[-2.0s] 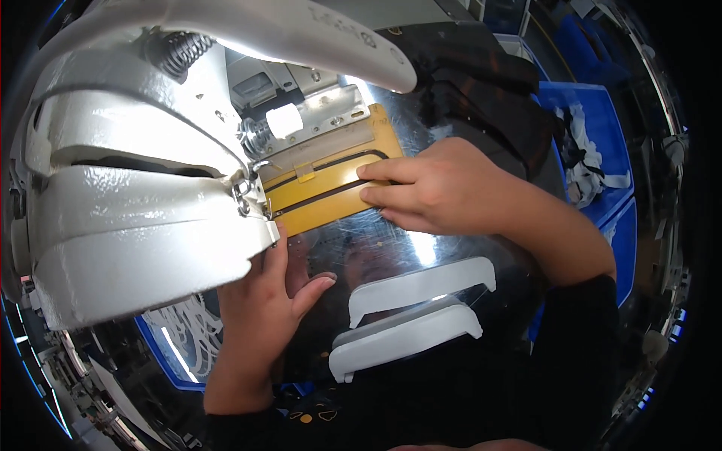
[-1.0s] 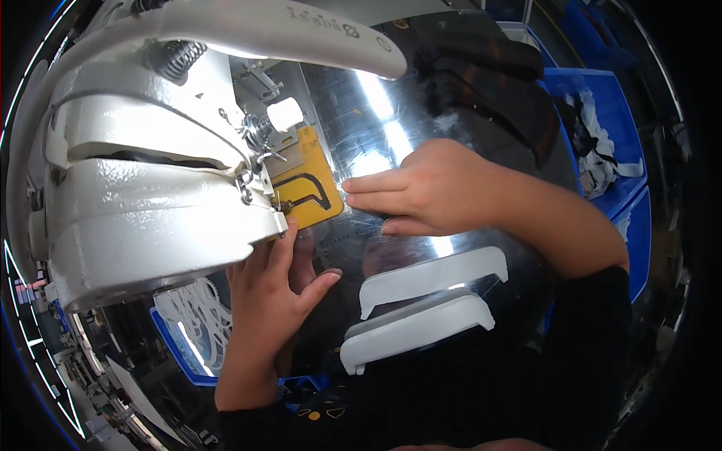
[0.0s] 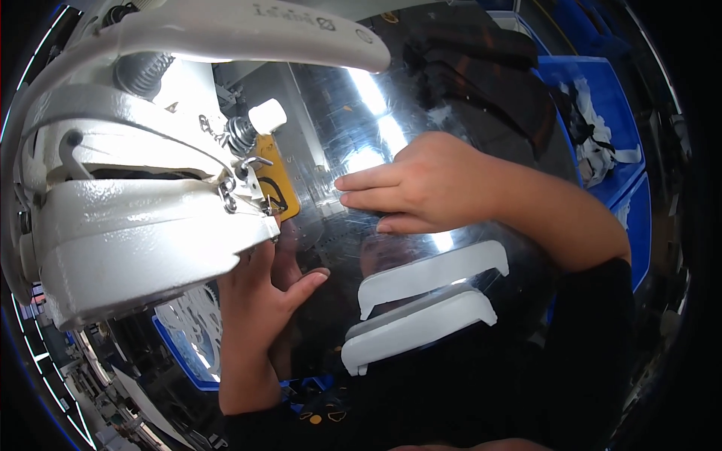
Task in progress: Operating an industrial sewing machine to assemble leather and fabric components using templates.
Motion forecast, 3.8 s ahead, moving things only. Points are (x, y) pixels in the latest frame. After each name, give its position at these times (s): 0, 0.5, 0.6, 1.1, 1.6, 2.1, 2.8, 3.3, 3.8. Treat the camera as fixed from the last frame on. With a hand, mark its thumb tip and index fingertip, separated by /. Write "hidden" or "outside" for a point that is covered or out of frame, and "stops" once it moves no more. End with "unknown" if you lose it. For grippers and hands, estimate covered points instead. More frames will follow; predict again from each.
yellow hinged sewing template: (278, 183) (279, 185) (280, 187) (285, 210) (296, 218) (297, 217) (327, 204) (372, 184) (370, 165)
dark plaid curved piece: hidden hidden hidden hidden hidden hidden hidden (372, 195) (379, 181)
left hand: (318, 278)/(273, 216) (315, 282)/(274, 221) (315, 284)/(275, 221) (319, 300)/(283, 244) (351, 309)/(320, 245) (372, 305)/(340, 235) (354, 299)/(331, 248) (349, 294)/(318, 251) (344, 290)/(314, 247)
right hand: (389, 223)/(361, 199) (388, 224)/(359, 199) (388, 222)/(361, 200) (387, 224)/(359, 200) (390, 222)/(383, 201) (392, 215)/(395, 200) (395, 205)/(397, 186) (444, 173)/(448, 169) (430, 238)/(442, 222)

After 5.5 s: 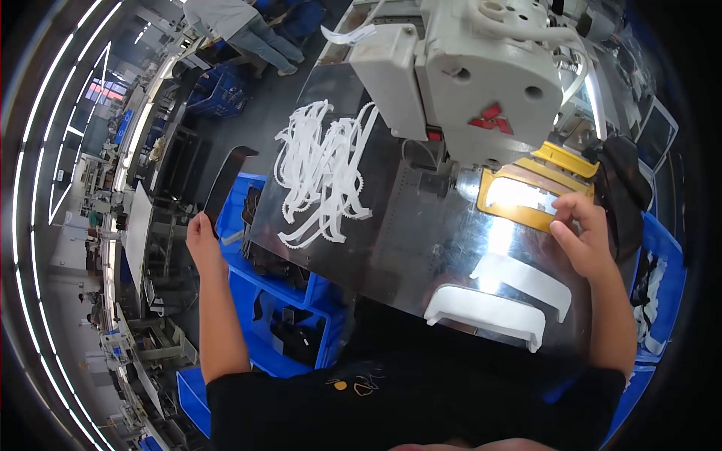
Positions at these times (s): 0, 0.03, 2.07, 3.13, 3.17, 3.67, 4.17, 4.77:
white notched strip: hidden hidden (537, 214) (542, 192) (542, 191) (543, 195) (545, 193) (536, 191)
left hand: (207, 208)/(210, 207) (207, 212)/(207, 212) (478, 247)/(482, 237) (469, 241)/(479, 198) (468, 240)/(478, 198) (465, 237)/(470, 197) (465, 236)/(474, 201) (462, 233)/(476, 202)
right hand: (557, 226)/(558, 210) (555, 226)/(556, 210) (558, 240)/(561, 226) (568, 215)/(586, 213) (566, 217)/(585, 213) (567, 226)/(585, 213) (572, 218)/(587, 206) (534, 212)/(548, 195)

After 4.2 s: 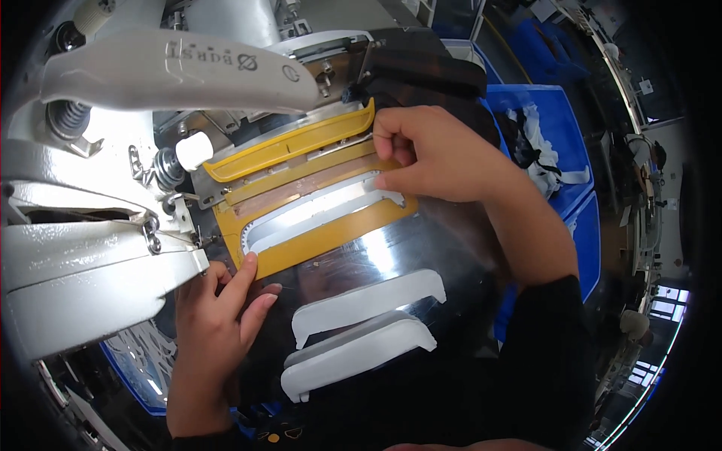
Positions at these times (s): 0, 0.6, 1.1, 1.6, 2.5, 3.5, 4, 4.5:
white notched strip: (314, 197) (302, 200) (297, 204) (310, 197) hidden hidden hidden hidden
white curved fabric piece: (369, 300) (369, 300) (369, 300) (343, 299) (314, 234) (301, 219) (322, 207) (316, 208)
left hand: (268, 300)/(247, 261) (264, 298)/(250, 259) (280, 305)/(261, 273) (302, 307)/(292, 305) (319, 338)/(321, 312) (264, 294)/(255, 263) (264, 293)/(254, 261) (270, 297)/(250, 252)
right hand: (377, 188)/(390, 157) (322, 217)/(329, 181) (329, 219)/(326, 198) (329, 287)/(323, 262) (280, 236)/(289, 222) (283, 221)/(284, 193) (376, 195)/(384, 169) (371, 190)/(383, 170)

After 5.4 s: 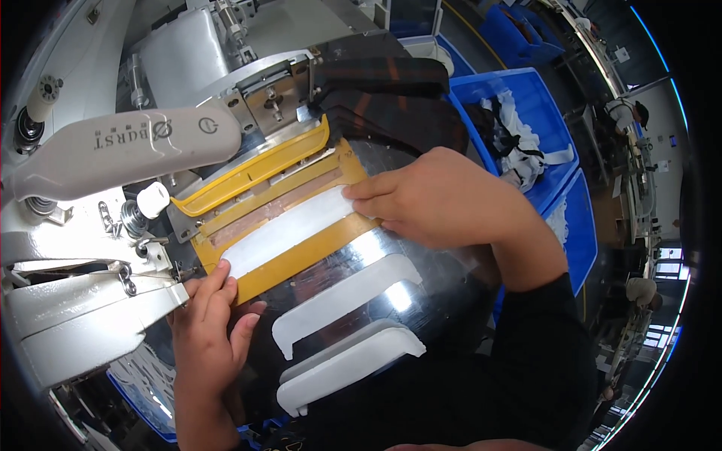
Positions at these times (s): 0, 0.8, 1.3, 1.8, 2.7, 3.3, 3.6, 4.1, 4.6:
dark plaid curved piece: hidden (392, 125) (267, 243) (269, 242) (268, 239) (289, 228) stops
left hand: (253, 316)/(228, 285) (253, 318)/(236, 297) (244, 315)/(230, 297) (251, 313)/(240, 285) (248, 312)/(235, 275) (244, 317)/(228, 284) (245, 323)/(225, 290) (246, 323)/(227, 293) (252, 333)/(244, 306)
right hand: (391, 219)/(368, 206) (396, 109)/(394, 95) (260, 244)/(263, 231) (260, 242)/(265, 228) (269, 241)/(286, 222) (336, 208)/(366, 194) (355, 208)/(381, 195) (395, 213)/(366, 205) (374, 150)/(373, 150)

